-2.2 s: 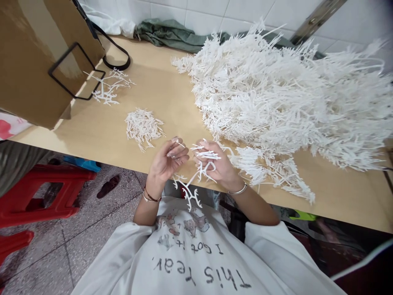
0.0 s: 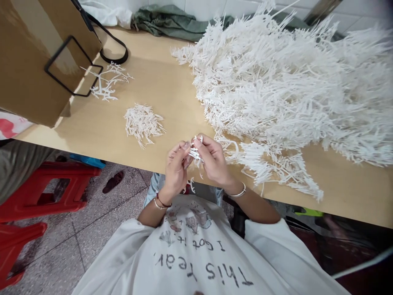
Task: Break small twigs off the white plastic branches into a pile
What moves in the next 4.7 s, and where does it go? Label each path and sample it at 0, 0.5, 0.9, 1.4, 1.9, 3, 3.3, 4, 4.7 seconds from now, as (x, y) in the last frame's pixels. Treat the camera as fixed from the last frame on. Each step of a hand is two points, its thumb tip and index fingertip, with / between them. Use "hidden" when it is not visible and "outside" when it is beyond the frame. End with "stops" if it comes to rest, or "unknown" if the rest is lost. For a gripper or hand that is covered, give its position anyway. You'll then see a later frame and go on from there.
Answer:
white plastic branch: (221, 160) (225, 155) (223, 156) (218, 158) (217, 158) (218, 161) (218, 161) (221, 160) (228, 164)
left hand: (189, 143)/(185, 156) (195, 144)/(192, 158) (190, 142)/(186, 157) (151, 125)/(149, 136) (142, 122)/(143, 125) (171, 135)/(173, 156) (158, 128)/(160, 134) (170, 134)/(164, 109) (172, 131)/(160, 105)
right hand: (194, 140)/(198, 153) (208, 133)/(205, 147) (207, 130)/(203, 146) (204, 131)/(202, 146) (204, 131)/(203, 146) (201, 138)/(205, 153) (201, 135)/(203, 150) (204, 131)/(206, 149) (216, 126)/(209, 142)

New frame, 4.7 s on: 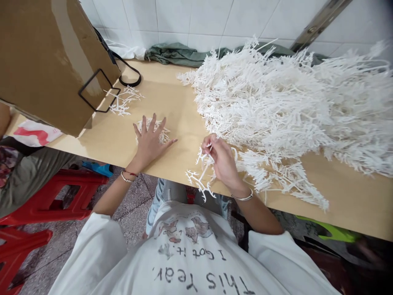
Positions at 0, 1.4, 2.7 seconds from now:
white plastic branch: (224, 168) (238, 149) (258, 156)
left hand: (176, 141)/(167, 119) (240, 70)/(205, 106) (260, 168)/(245, 150)
right hand: (212, 135)/(207, 149) (244, 170)/(246, 170) (245, 184)/(269, 156)

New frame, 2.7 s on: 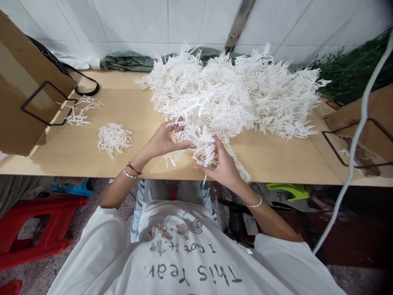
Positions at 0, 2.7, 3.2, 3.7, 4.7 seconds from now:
white plastic branch: (198, 139) (146, 173) (131, 185) (123, 185) (112, 195)
right hand: (198, 166)/(209, 138) (161, 148)/(156, 144) (136, 170)/(133, 164) (136, 168)/(138, 167) (153, 178)/(155, 185)

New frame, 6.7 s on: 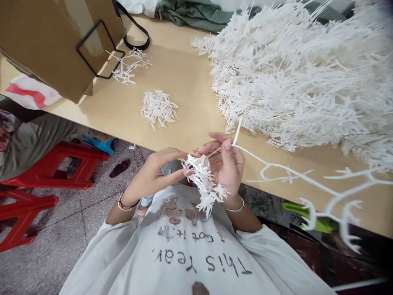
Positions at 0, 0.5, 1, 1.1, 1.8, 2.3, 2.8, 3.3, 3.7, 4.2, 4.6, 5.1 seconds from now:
white plastic branch: (224, 168) (216, 162) (202, 153) (200, 159) (198, 167) (193, 167) (193, 170) (202, 180) (208, 195) (194, 161) (194, 154) (192, 152)
left hand: (189, 174)/(194, 161) (185, 151)/(185, 153) (192, 148)/(192, 153) (194, 149)/(193, 154) (193, 153)/(187, 163) (187, 143)/(179, 159) (189, 144)/(176, 158) (192, 144)/(177, 160) (184, 139)/(172, 157) (159, 105)/(154, 116) (161, 97)/(153, 115) (168, 100)/(168, 109)
right hand: (226, 141)/(204, 130) (213, 158)/(197, 150) unknown

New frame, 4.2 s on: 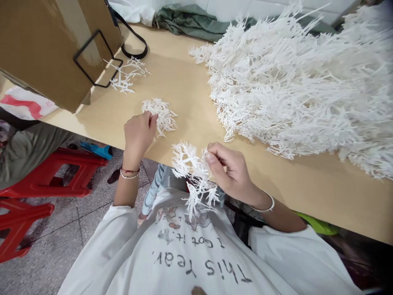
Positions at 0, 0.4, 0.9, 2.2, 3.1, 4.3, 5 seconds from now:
white plastic branch: (195, 176) (194, 168) (192, 166) (192, 175) (186, 172) (188, 180) (186, 181)
left hand: (157, 115)/(153, 127) (160, 108)/(152, 125) (167, 113)/(167, 121) (120, 138)/(132, 145) (181, 144)/(184, 157) (198, 176)/(193, 176) (189, 171)/(181, 181)
right hand: (205, 160)/(213, 168) (207, 151)/(214, 160) (204, 145)/(211, 154) (209, 151)/(209, 164) (198, 146)/(203, 156) (197, 177)/(197, 178) (194, 174)/(202, 183)

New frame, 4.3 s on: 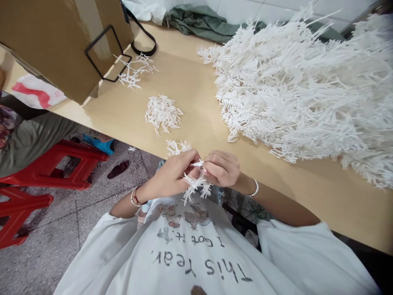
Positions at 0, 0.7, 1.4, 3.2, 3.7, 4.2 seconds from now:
white plastic branch: (192, 174) (190, 175) (208, 188) (201, 185) (205, 173) (206, 162)
left hand: (201, 171)/(196, 171) (192, 165)/(184, 175) (187, 156)/(172, 174) (194, 162)/(183, 172) (146, 107)/(147, 125) (162, 104)/(161, 103)
right hand: (200, 171)/(200, 172) (197, 169)/(205, 178) (202, 165)/(203, 179) (200, 168)/(212, 179) (227, 163)/(231, 178) (224, 143)/(228, 161)

